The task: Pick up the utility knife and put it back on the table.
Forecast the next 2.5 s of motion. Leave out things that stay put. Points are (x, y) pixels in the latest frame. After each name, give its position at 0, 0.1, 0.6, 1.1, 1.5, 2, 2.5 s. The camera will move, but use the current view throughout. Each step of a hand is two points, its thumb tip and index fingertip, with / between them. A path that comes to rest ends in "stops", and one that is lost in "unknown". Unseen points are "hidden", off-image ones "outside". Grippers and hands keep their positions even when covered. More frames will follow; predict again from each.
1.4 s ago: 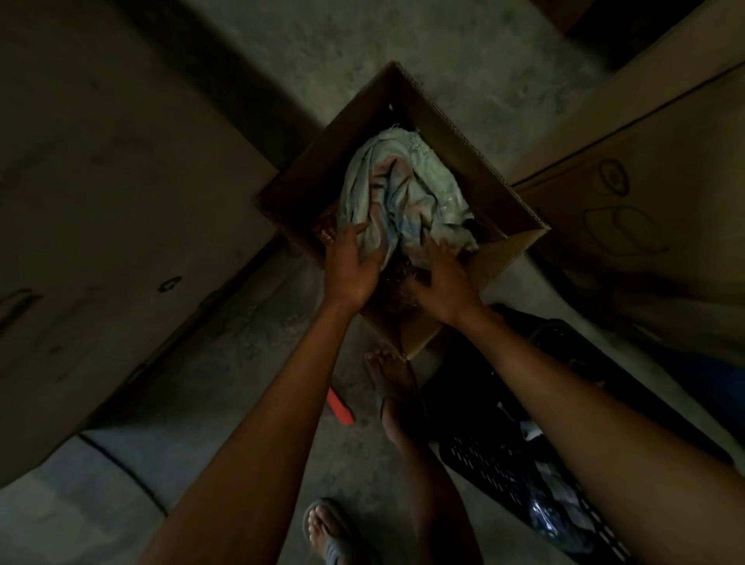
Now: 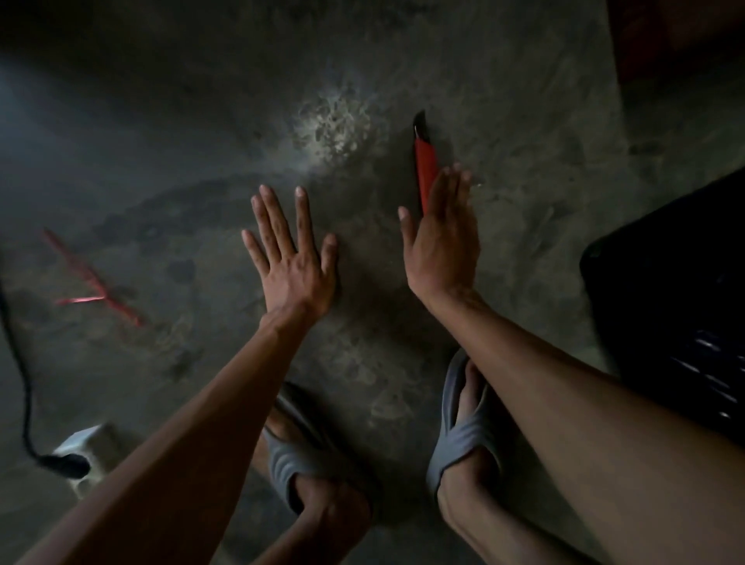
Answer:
red utility knife: (425, 165) (424, 170) (445, 173) (466, 190) hidden hidden hidden
left hand: (329, 234)/(293, 191) (329, 234)/(295, 191) (330, 234)/(293, 191) (258, 346)/(183, 250) unknown
right hand: (408, 201)/(454, 167) (413, 198)/(445, 169) (434, 203)/(461, 188) (463, 265)/(488, 248) unknown

